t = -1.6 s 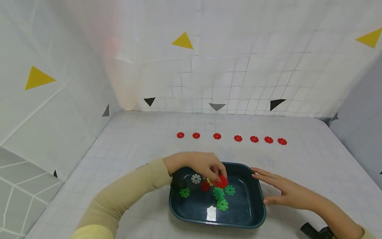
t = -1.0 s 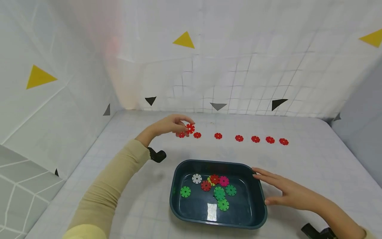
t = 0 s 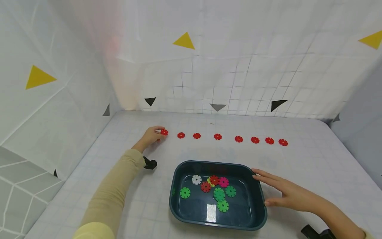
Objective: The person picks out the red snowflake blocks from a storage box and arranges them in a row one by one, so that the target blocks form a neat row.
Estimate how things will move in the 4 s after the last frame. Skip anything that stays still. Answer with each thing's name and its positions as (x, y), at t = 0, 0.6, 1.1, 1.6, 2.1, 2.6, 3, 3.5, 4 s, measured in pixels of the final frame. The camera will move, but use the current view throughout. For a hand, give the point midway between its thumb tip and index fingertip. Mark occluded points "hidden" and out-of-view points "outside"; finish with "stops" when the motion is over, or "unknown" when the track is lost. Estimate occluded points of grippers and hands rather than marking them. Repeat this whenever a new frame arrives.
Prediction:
left hand: (169, 133) (170, 135) (170, 135) (171, 128) (198, 128) (223, 157) (225, 177) (220, 183) (221, 187)

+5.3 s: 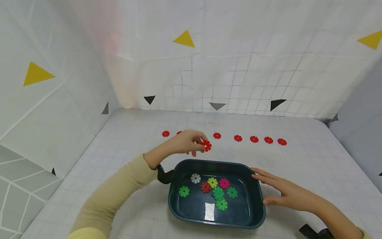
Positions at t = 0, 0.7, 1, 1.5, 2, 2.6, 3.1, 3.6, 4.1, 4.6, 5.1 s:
red snowflake block: (207, 146) (162, 121) (153, 123) (151, 127) (153, 132) stops
left hand: (210, 147) (168, 120) (158, 122) (157, 127) (158, 132) (160, 132) (160, 132) (160, 132) (160, 125) (190, 127) (220, 167)

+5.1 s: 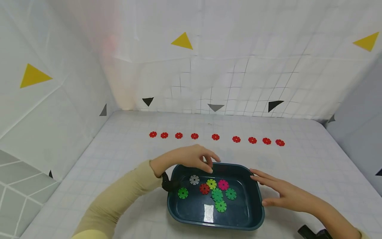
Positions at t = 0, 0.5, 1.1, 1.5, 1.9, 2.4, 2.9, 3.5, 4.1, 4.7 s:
red snowflake block: (205, 189) (205, 189) (206, 192) (207, 192) (208, 193) (211, 192) (214, 173) (182, 124) (147, 116) (136, 127)
left hand: (219, 168) (212, 189) (211, 193) (212, 194) (214, 193) (217, 193) (220, 174) (187, 124) (152, 115) (140, 128)

